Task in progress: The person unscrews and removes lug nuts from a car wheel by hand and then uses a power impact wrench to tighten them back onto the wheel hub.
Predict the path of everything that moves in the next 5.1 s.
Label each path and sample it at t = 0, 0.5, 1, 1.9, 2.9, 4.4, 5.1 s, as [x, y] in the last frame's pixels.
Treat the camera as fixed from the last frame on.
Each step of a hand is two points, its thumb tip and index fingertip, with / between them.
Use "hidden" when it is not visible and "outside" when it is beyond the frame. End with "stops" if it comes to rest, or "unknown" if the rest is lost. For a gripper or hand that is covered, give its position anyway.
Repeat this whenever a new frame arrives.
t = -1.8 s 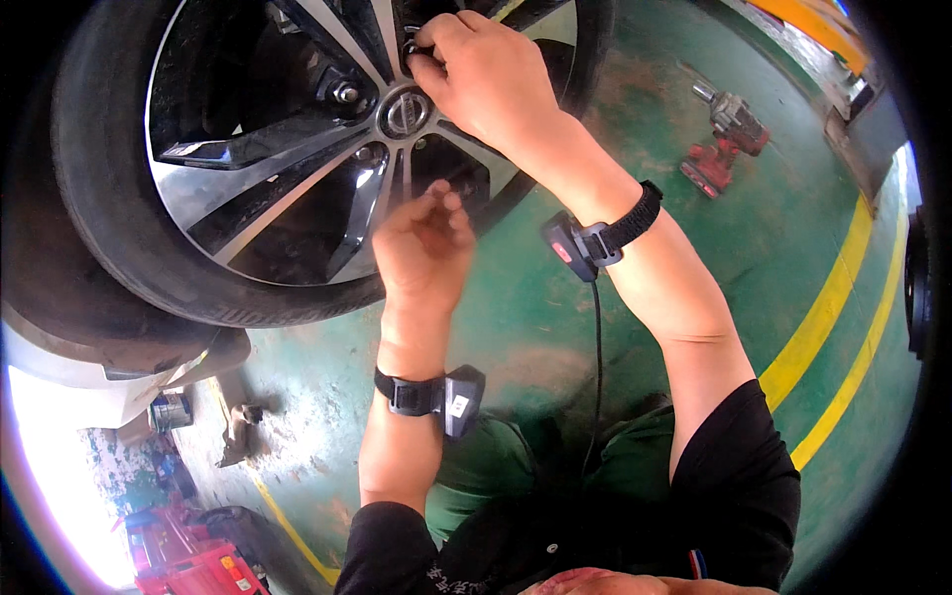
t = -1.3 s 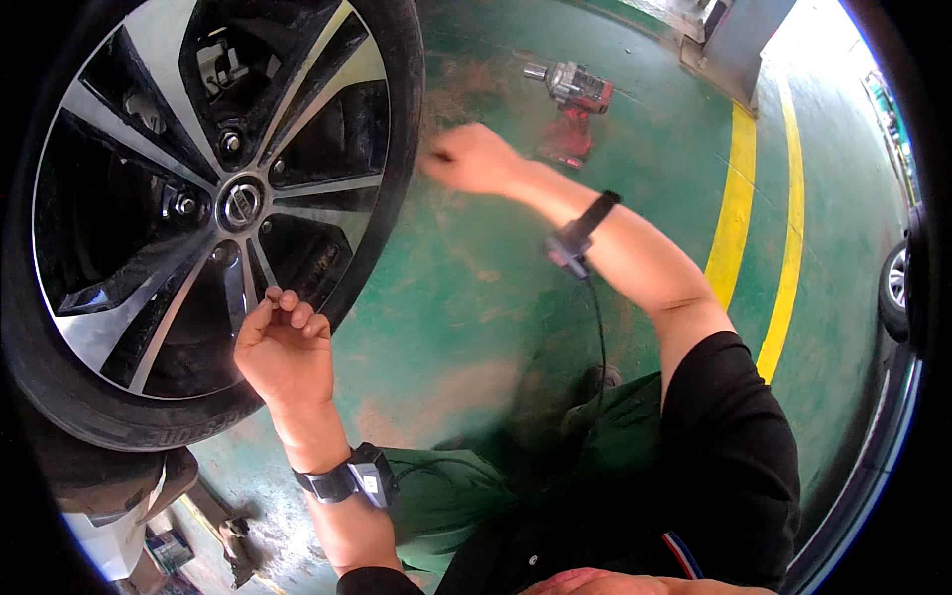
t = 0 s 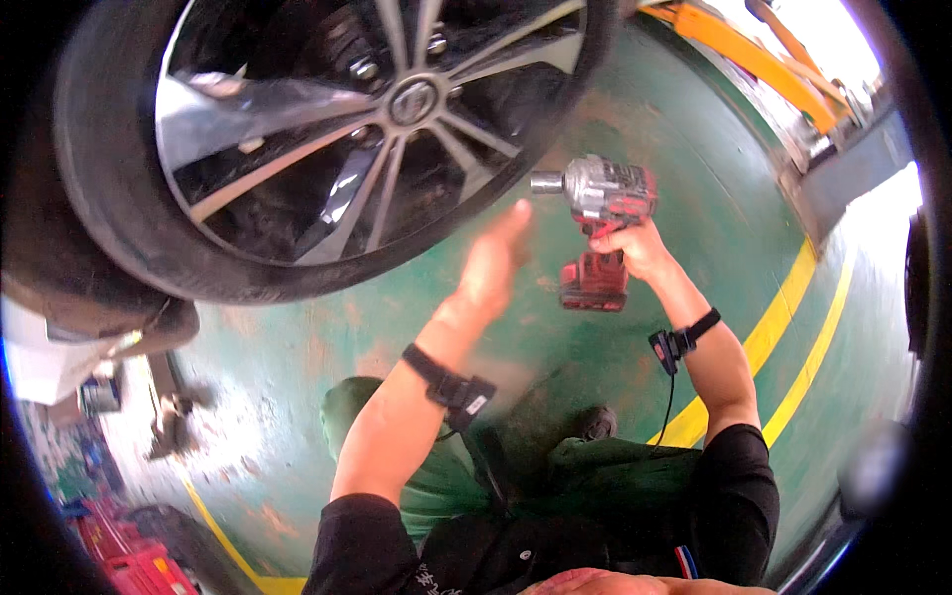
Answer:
red and grey cordless impact wrench: [607, 208] [508, 235] [519, 223] [467, 156] [451, 161] [556, 129] [552, 128]
left hand: [518, 205]/[533, 207] [454, 172]/[494, 146] [460, 146]/[508, 140] [475, 135]/[487, 122] [444, 127]/[474, 119] [388, 194]/[405, 188] [424, 171]/[367, 132]
right hand: [598, 241]/[594, 209] [520, 275]/[500, 233] [513, 250]/[501, 221] [493, 197]/[489, 150] [477, 197]/[478, 141] [534, 174]/[533, 138] [533, 175]/[531, 138]

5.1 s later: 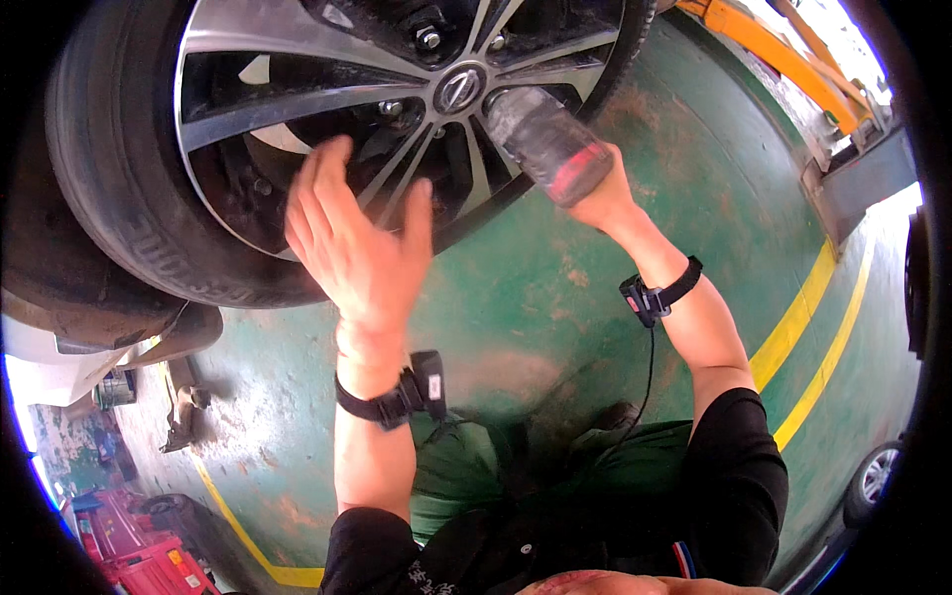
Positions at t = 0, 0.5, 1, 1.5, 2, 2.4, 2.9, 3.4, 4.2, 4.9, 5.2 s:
red and grey cordless impact wrench: [547, 144] [544, 150] [560, 159] [590, 118] [561, 106] [569, 97] [570, 98] [570, 98] [584, 138] [519, 118] [516, 112]
left hand: [418, 187]/[357, 152] [395, 189]/[337, 151] [403, 184]/[341, 151] [408, 187]/[343, 164] [405, 179]/[346, 168] [401, 177]/[350, 166] [400, 174]/[351, 166] [406, 173]/[352, 163] [409, 172]/[355, 163] stops
right hand: [537, 182]/[536, 144] [533, 183]/[529, 147] [546, 189]/[546, 156] [555, 162]/[577, 117] [564, 132]/[562, 90] [543, 144]/[547, 107] [544, 144]/[552, 101] [546, 141]/[552, 104] [548, 180]/[548, 142] [512, 167]/[511, 103] [508, 164]/[510, 104]

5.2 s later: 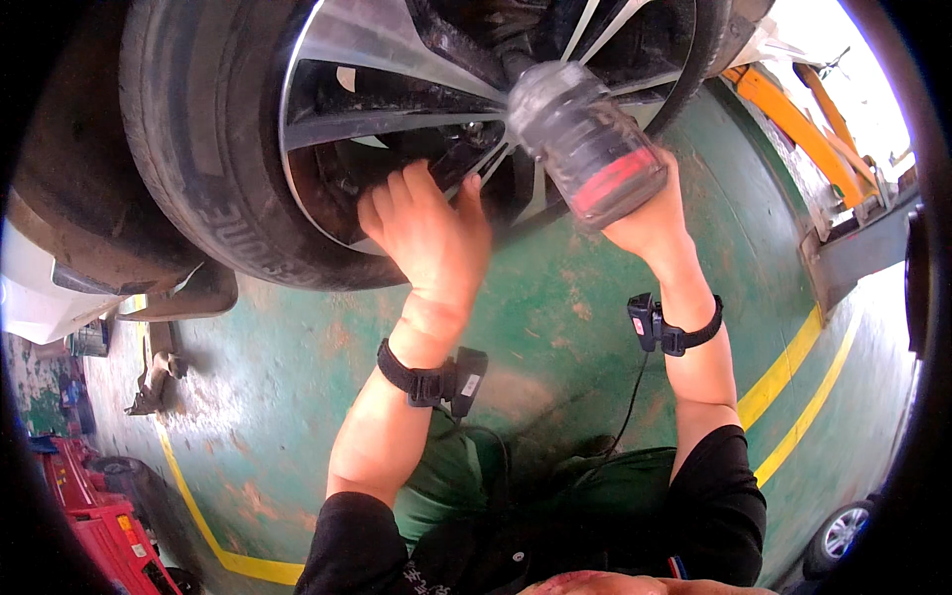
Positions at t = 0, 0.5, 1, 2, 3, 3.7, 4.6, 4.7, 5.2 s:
red and grey cordless impact wrench: [585, 144] [591, 140] [586, 140] [583, 224] [560, 211] stops
right hand: [569, 190]/[579, 136] [563, 188]/[575, 140] [565, 184]/[576, 138] [561, 253]/[556, 230] [532, 242]/[524, 216] [532, 237]/[530, 201] stops

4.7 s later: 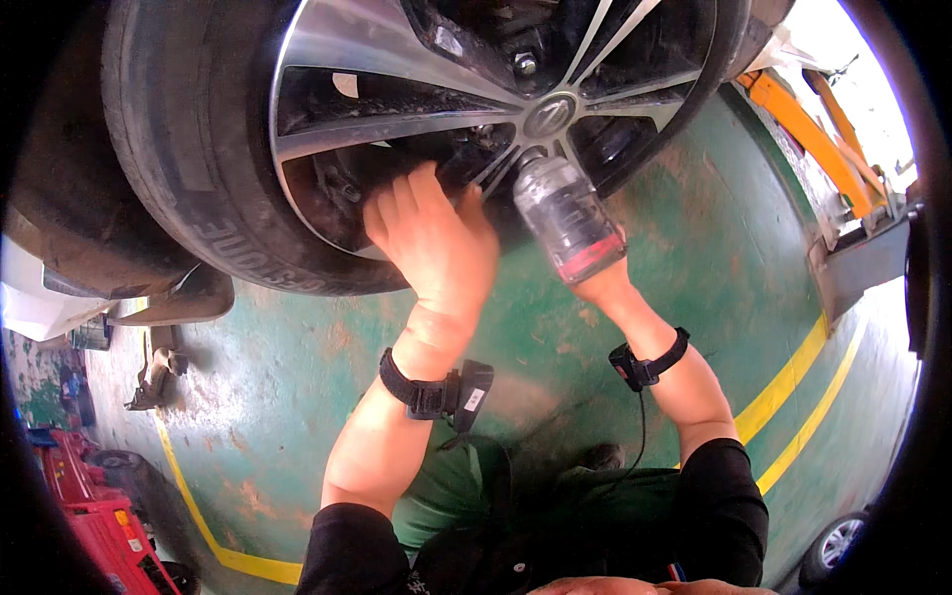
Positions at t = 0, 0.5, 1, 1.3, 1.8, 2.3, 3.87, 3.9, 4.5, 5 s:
red and grey cordless impact wrench: [567, 217] [570, 216] [575, 215] [569, 218] [568, 218] [570, 220] [616, 183] [616, 185] stops
right hand: [541, 247]/[540, 210] [543, 247]/[542, 207] [543, 243]/[535, 218] [534, 246]/[528, 224] [533, 249]/[526, 222] [535, 247]/[525, 222] [588, 214]/[590, 184] [592, 214]/[593, 184] [574, 218]/[576, 188] [571, 225]/[577, 192]

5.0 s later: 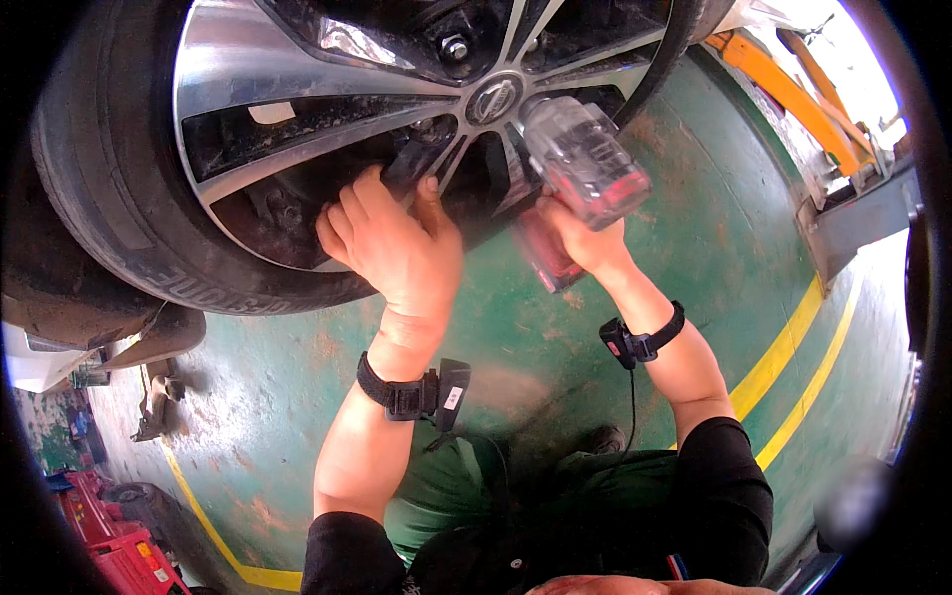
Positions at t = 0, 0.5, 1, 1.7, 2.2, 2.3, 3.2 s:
red and grey cordless impact wrench: [583, 168] [583, 168] [582, 167] [598, 173] [605, 130] [595, 122] [604, 120]
right hand: [540, 209]/[543, 173] [542, 204]/[544, 179] [538, 207]/[537, 173] [564, 206]/[572, 176] [564, 171]/[581, 135] [562, 165]/[574, 135] [560, 168]/[566, 145]

